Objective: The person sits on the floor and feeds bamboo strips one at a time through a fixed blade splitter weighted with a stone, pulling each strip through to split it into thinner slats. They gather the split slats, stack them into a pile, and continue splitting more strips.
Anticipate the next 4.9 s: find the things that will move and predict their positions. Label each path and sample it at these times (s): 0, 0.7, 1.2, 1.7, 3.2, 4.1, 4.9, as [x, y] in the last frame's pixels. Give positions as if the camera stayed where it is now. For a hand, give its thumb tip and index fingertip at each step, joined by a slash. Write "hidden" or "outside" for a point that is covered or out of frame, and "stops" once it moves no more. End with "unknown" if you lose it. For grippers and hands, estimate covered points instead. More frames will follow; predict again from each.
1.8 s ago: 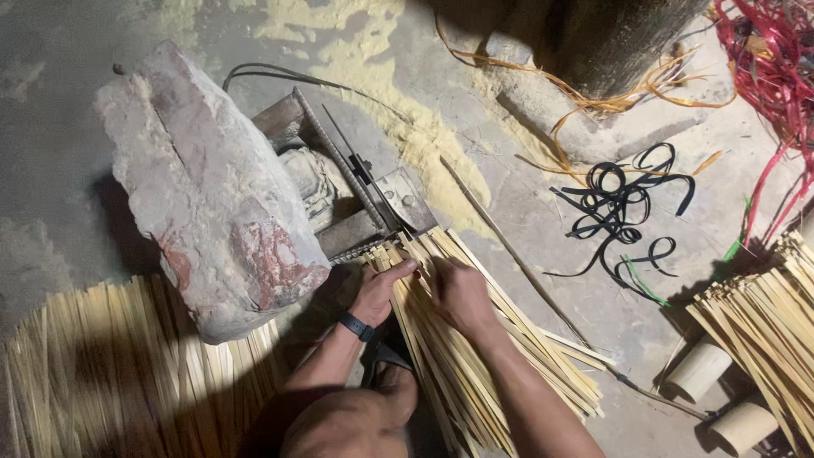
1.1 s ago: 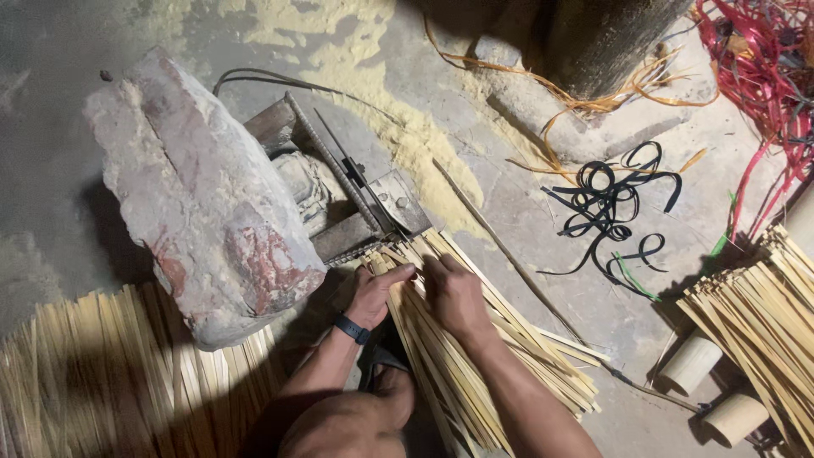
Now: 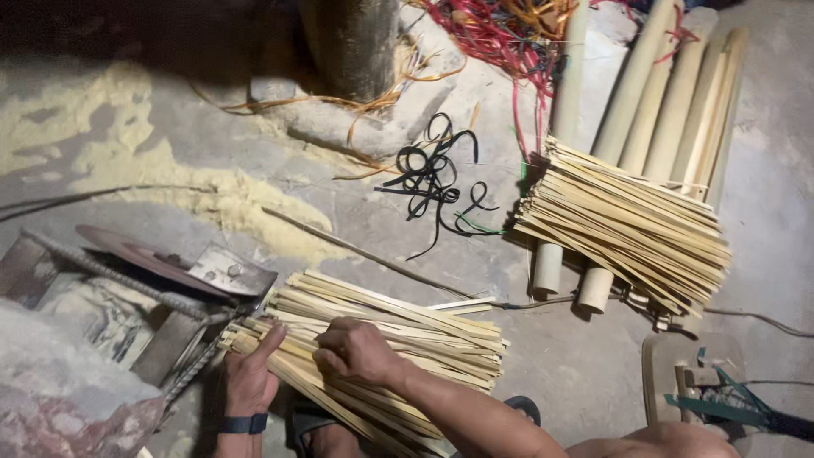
bunch of bamboo strips: [324, 388] [355, 382] [357, 371] stops
left hand: [279, 329]/[271, 317] [298, 323]/[272, 332] [298, 312]/[300, 306] [302, 313]/[301, 316] [305, 334]/[296, 351] [307, 318]/[310, 315] [296, 310]/[291, 307]
right hand: [321, 355]/[318, 345] [306, 326]/[310, 314] [343, 330]/[336, 323] [343, 318]/[320, 299] [297, 319]/[291, 291] [326, 316]/[314, 297] [359, 323]/[342, 309]

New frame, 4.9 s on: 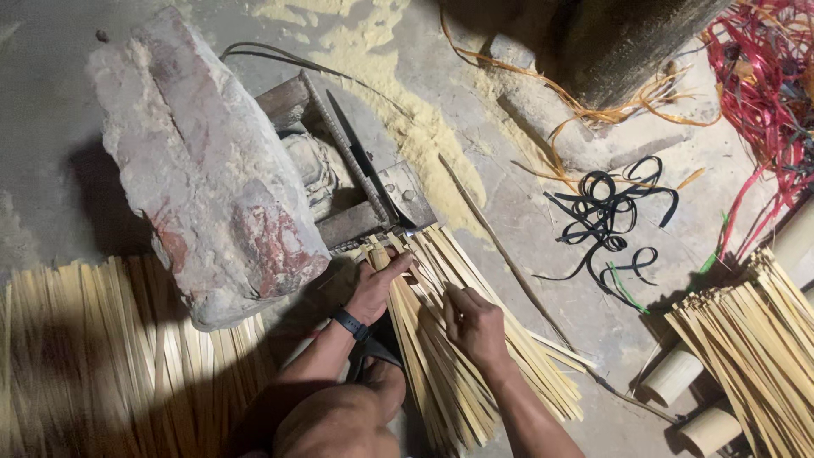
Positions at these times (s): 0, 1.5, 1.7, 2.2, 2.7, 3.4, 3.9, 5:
bunch of bamboo strips: [424, 341] [403, 353] [411, 353] [416, 349] [422, 344] [427, 347] [425, 342] [426, 336]
left hand: [406, 257]/[399, 250] [395, 274]/[391, 265] [398, 270]/[402, 261] [402, 263]/[400, 259] [408, 264]/[406, 260] [402, 266]/[395, 255] [411, 271]/[412, 261] [396, 255]/[404, 245]
right hand: [453, 304]/[446, 282] [423, 314]/[425, 296] [437, 304]/[433, 285] [439, 287]/[438, 272] [427, 268]/[430, 266] [424, 266]/[423, 245] [428, 307]/[428, 298] [413, 254]/[418, 243]

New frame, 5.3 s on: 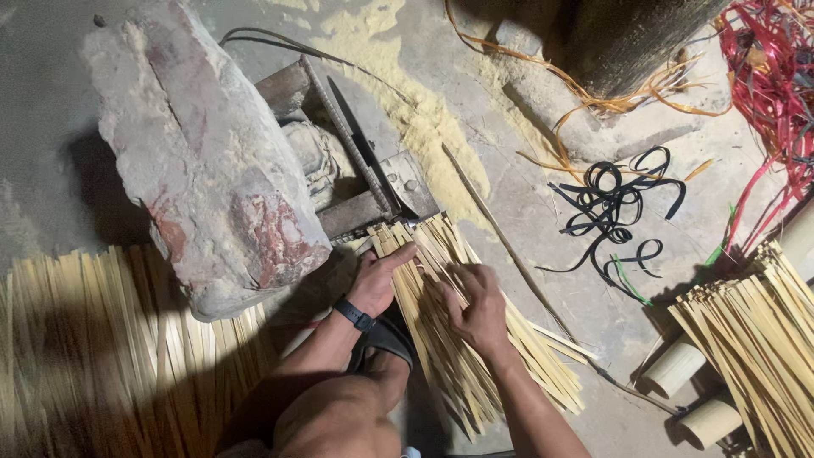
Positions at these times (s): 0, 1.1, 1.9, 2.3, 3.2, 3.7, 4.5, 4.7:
bunch of bamboo strips: [429, 326] [405, 334] [402, 333] [404, 335] [398, 345] stops
left hand: [409, 250]/[397, 246] [377, 279]/[381, 264] [379, 280]/[382, 265] [382, 281]/[385, 265] [364, 293]/[370, 284] [372, 288]/[376, 278] stops
right hand: [446, 284]/[454, 266] [441, 300]/[447, 286] [465, 321]/[454, 294] [474, 313]/[476, 319] [448, 333]/[439, 306] [475, 300]/[469, 288] [477, 302]/[479, 293] [479, 306]/[484, 294]

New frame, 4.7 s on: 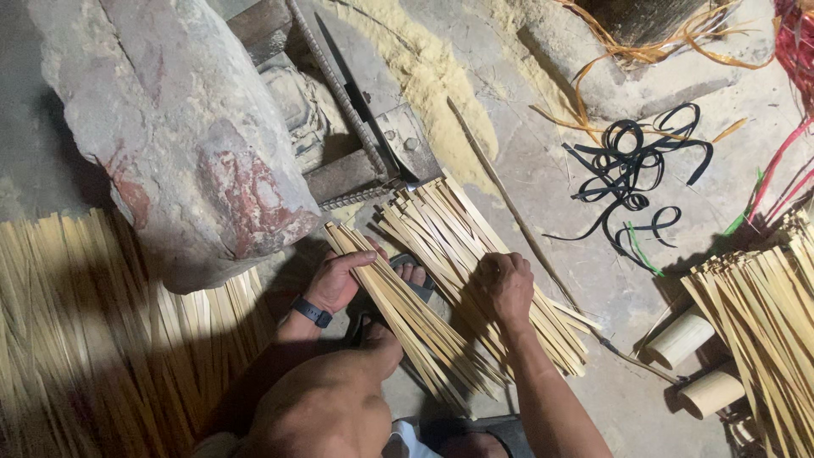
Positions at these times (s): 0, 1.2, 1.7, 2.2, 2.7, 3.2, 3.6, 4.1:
bunch of bamboo strips: [403, 313] [417, 300] [420, 306] [422, 300] stops
left hand: [369, 254]/[373, 245] [400, 236]/[402, 227] [412, 240]/[416, 233] [405, 228]/[401, 222] [407, 220]/[405, 216] [420, 221]/[424, 222] [406, 223]/[403, 223] [411, 219]/[418, 212]
right hand: [482, 274]/[487, 261] [670, 275]/[662, 285] [435, 281]/[436, 283] [451, 251]/[449, 231] [425, 223]/[424, 210] [444, 261]/[449, 237] [416, 223]/[423, 196] [456, 249]/[451, 241]

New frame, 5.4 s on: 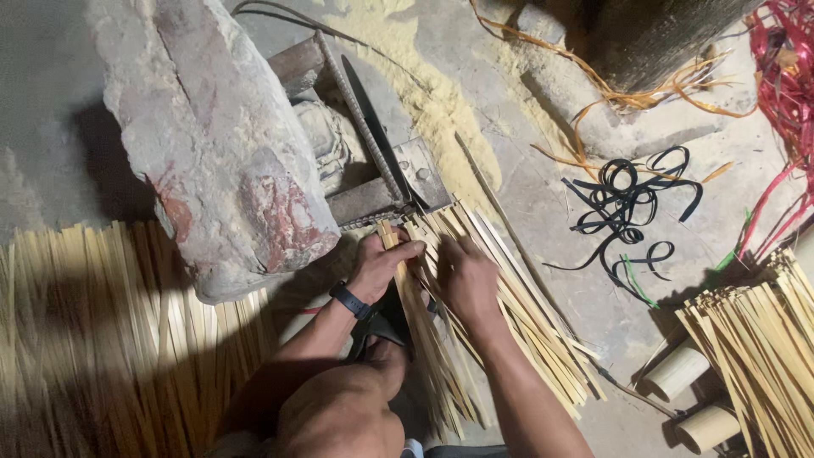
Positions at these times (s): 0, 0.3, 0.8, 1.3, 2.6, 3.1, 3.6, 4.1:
right hand: [442, 253]/[439, 237] [449, 290]/[446, 281] [449, 274]/[447, 266] [453, 264]/[446, 254] [462, 271]/[454, 263] [454, 276]/[463, 259] [429, 244]/[429, 226] [446, 266]/[443, 259]

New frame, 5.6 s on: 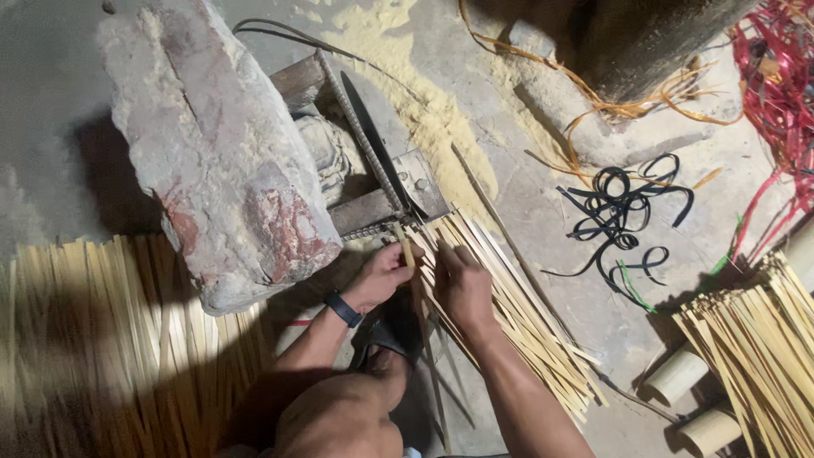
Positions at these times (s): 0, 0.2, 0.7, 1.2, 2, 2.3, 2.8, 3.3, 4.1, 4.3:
bunch of bamboo strips: [426, 331] [432, 329] [442, 313] [441, 323] [447, 322] hidden hidden hidden hidden hidden
bundle of split bamboo slats: [506, 313] [506, 313] [506, 313] [506, 313] [506, 313] [506, 313] [496, 314] [475, 321] [498, 327] [553, 290]
left hand: [415, 270]/[422, 255] [415, 264]/[417, 259] [426, 258]/[429, 255] [420, 264]/[426, 261] [419, 266]/[424, 263] [440, 268]/[439, 268] [444, 314]/[443, 323] [476, 333]/[477, 336] [512, 326]/[504, 313] [581, 298]/[567, 267]
right hand: [440, 261]/[438, 244] [435, 259]/[434, 239] [454, 280]/[452, 261] [444, 297]/[440, 288] [431, 268]/[437, 245] [458, 287]/[458, 268] [451, 286]/[450, 263] [468, 334]/[496, 317] [481, 348]/[495, 320] [512, 327]/[532, 300]

